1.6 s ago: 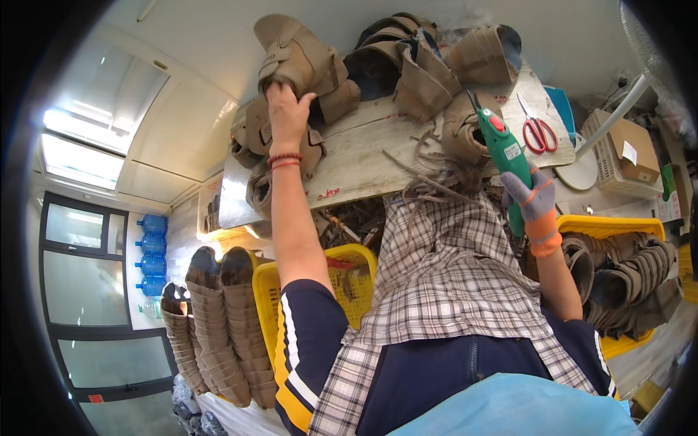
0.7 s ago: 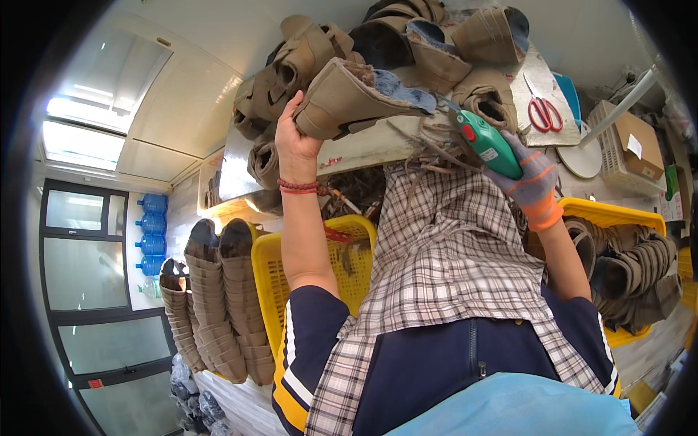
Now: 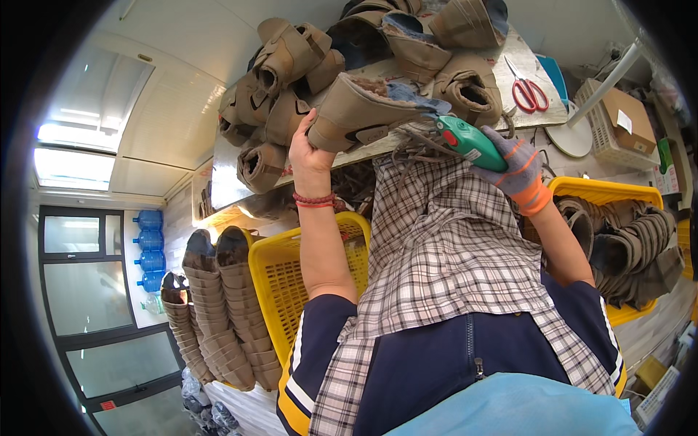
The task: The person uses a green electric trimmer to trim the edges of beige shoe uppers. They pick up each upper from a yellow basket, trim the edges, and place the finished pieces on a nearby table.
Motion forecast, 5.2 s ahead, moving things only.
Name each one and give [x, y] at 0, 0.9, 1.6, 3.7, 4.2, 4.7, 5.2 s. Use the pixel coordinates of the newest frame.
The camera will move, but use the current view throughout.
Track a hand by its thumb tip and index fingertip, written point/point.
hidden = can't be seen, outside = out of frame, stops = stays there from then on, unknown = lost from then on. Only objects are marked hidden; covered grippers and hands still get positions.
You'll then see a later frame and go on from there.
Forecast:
green electric trimmer: [470, 143] [470, 146] [460, 143] [520, 111] [485, 118] [465, 136] [468, 136]
beige shoe upper: [360, 111] [362, 118] [367, 104] [324, 5] stops
beige shoe upper: [416, 49] [416, 49] [416, 49] [418, 49] [337, 67] [343, 99] [353, 98]
left hand: [308, 112]/[321, 100] [312, 116]/[329, 104] [319, 113]/[335, 96] [412, 57]/[411, 59] [280, 70]/[296, 60] [286, 110]/[300, 99] [299, 109]/[312, 98]
right hand: [477, 170]/[486, 127] [479, 174]/[483, 131] [468, 172]/[475, 126] [517, 133]/[520, 127] [485, 145]/[500, 108] [469, 162]/[482, 119] [471, 162]/[486, 121]

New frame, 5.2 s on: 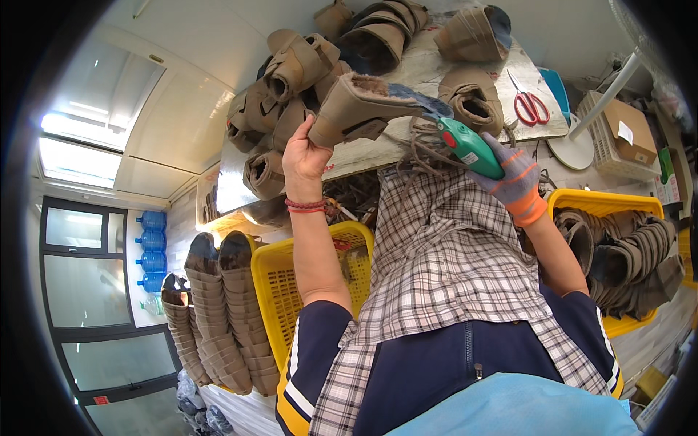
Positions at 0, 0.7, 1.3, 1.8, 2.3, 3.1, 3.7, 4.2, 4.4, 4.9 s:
green electric trimmer: [470, 148] [471, 147] [473, 151] [465, 151] [451, 145] [454, 121] [468, 109] [519, 105] [529, 116] [521, 125]
beige shoe upper: [360, 109] [359, 119] [362, 119] [366, 120] [355, 101] [363, 88] [385, 101] [254, 23] [246, 83] [246, 83]
beige shoe upper: [371, 48] [371, 48] [371, 48] [371, 48] [371, 48] [371, 48] [371, 48] [371, 48] [371, 48] [381, 61]
left hand: [307, 117]/[320, 107] [310, 123]/[326, 113] [314, 122]/[330, 112] [324, 120]/[341, 111] [321, 127]/[325, 104] [384, 146]/[387, 132] [395, 174]/[400, 164] [286, 55]/[271, 42] [355, 56]/[349, 51] [398, 73]/[394, 79]
right hand: [473, 174]/[487, 133] [478, 173]/[484, 131] [480, 178]/[488, 136] [475, 177]/[482, 135] [456, 177]/[464, 134] [455, 152]/[465, 123] [467, 133]/[470, 120] [518, 123]/[516, 124] [531, 134]/[530, 141] [523, 149]/[522, 149]

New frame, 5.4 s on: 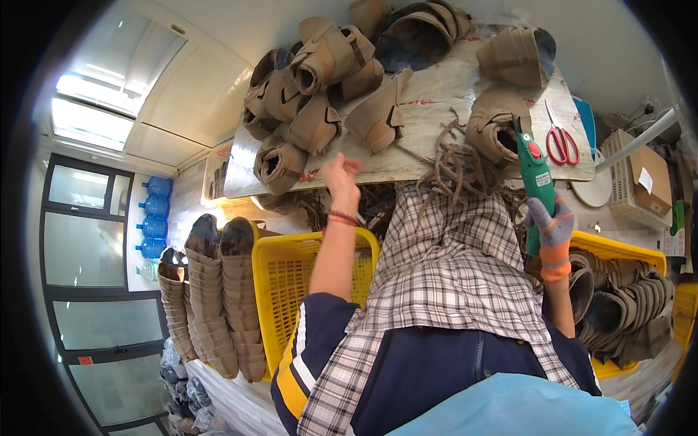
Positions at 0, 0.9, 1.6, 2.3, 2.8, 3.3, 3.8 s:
green electric trimmer: [536, 174] [491, 195] [487, 202] [483, 193] [476, 193] [483, 174] [488, 167]
beige shoe upper: [377, 113] [367, 154] [384, 155] [405, 145] [394, 135] [395, 114] [404, 131]
left hand: [343, 150]/[346, 154] [308, 155]/[318, 143] [331, 154]/[344, 140] [357, 164]/[373, 143] [386, 166]/[380, 140] [417, 183]/[418, 170] [413, 200]/[422, 181]
right hand: [531, 201]/[535, 189] [493, 222]/[511, 183] [487, 232]/[504, 189] [477, 226]/[497, 185] [471, 229]/[488, 187] [477, 209]/[495, 172] [483, 203]/[491, 172]

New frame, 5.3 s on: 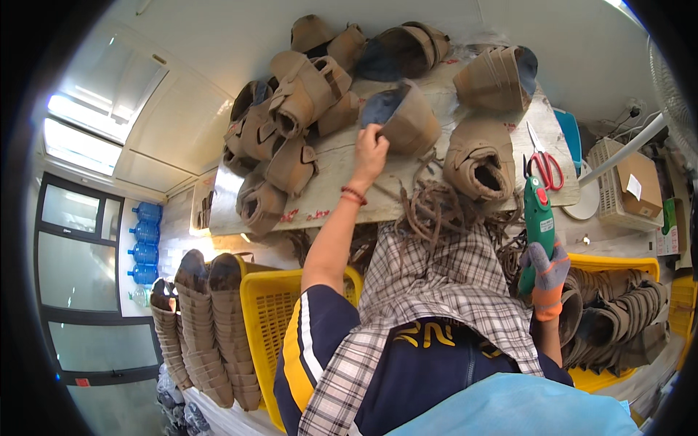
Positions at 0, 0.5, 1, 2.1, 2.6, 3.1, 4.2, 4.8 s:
green electric trimmer: [539, 218] [523, 227] [496, 234] [472, 247] [457, 238] [452, 233] [501, 178] [563, 198]
beige shoe upper: [401, 118] [390, 199] [377, 208] [384, 208] [373, 201] [371, 192] [404, 151] [374, 69]
left hand: [379, 136]/[379, 132] [335, 202]/[344, 195] [326, 190]/[337, 181] [338, 206]/[354, 184] [373, 233]/[359, 194] [385, 237]/[374, 204] [390, 218]/[394, 195] [427, 68]/[412, 63]
right hand: [533, 245]/[534, 233] [516, 256]/[520, 240] [497, 260]/[515, 224] [474, 273]/[491, 233] [453, 276]/[471, 224] [450, 272]/[463, 223] [498, 215]/[499, 199] [559, 225]/[556, 218]

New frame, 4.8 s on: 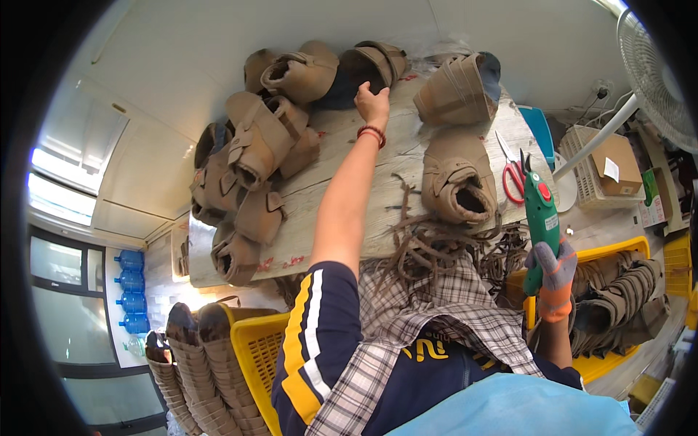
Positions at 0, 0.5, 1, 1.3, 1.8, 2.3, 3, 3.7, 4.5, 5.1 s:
green electric trimmer: [542, 214] [540, 221] [521, 242] [514, 250] [484, 265] [458, 284] [450, 298] [412, 300] [418, 265] [474, 221]
beige shoe upper: [354, 74] [365, 73] [331, 154] [358, 148] [258, 249] [315, 271] [329, 274] [292, 314] [302, 256] [256, 172]
beige shoe upper: [384, 60] [396, 73] [341, 193] [359, 186] [377, 208] stops
left hand: [385, 88]/[368, 85] [380, 92]/[374, 90] [294, 187]/[284, 176] [332, 193]/[340, 184] [224, 279]/[226, 241] [251, 277]/[260, 260] [273, 269]/[285, 253] [294, 319]/[269, 281] [347, 298]/[352, 285] [285, 220]/[270, 199]
right hand: [540, 243]/[537, 234] [537, 251]/[536, 237] [520, 272]/[518, 257] [510, 277]/[511, 262] [478, 297]/[497, 255] [463, 302]/[477, 269] [455, 314]/[466, 285] [416, 333]/[423, 282] [419, 310]/[431, 259] [468, 265]/[472, 233]

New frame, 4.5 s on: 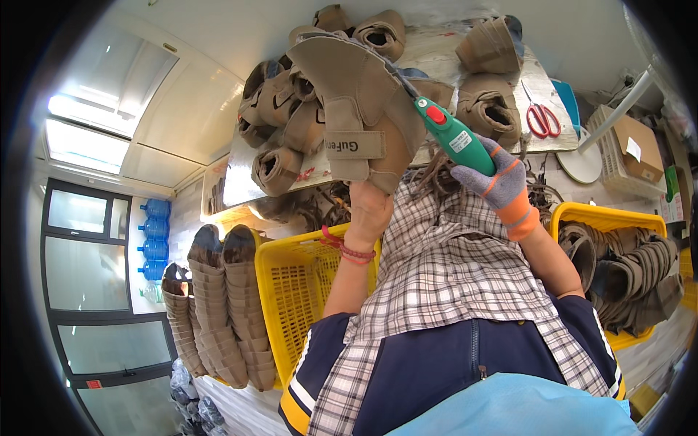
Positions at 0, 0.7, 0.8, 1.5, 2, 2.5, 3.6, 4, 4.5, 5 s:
green electric trimmer: [454, 137] [498, 111] [507, 121] [516, 140] [485, 158] [474, 162] [471, 126] [478, 120] [542, 114] [564, 139]
beige shoe upper: [360, 109] [334, 47] [306, 13] [447, 20] [447, 20] [447, 20] [447, 20] [447, 20] [447, 20] hidden
beige shoe upper: [432, 94] [432, 94] [432, 94] [388, 90] [370, 126] [386, 131] [385, 87] [399, 99] [376, 34] [411, 15]
beige shoe upper: [489, 109] [489, 109] [489, 109] [489, 109] [489, 109] [489, 109] [489, 109] [489, 109] [489, 109] [470, 107]
left hand: [386, 184]/[392, 169] [340, 108]/[331, 88] [306, 46]/[289, 33] [347, 91]/[359, 82] [321, 127]/[337, 114] [342, 127]/[359, 117] [407, 154]/[407, 144] [412, 169]/[424, 149] [370, 65]/[361, 50] [492, 135]/[476, 132]
right hand: [454, 173]/[464, 140] [495, 141]/[498, 126] [505, 149]/[508, 134] [511, 165]/[526, 137] [489, 182]/[500, 142] [479, 187]/[489, 145] [469, 160]/[481, 127] [477, 152]/[482, 129] [538, 137]/[537, 133] [559, 157]/[557, 154]

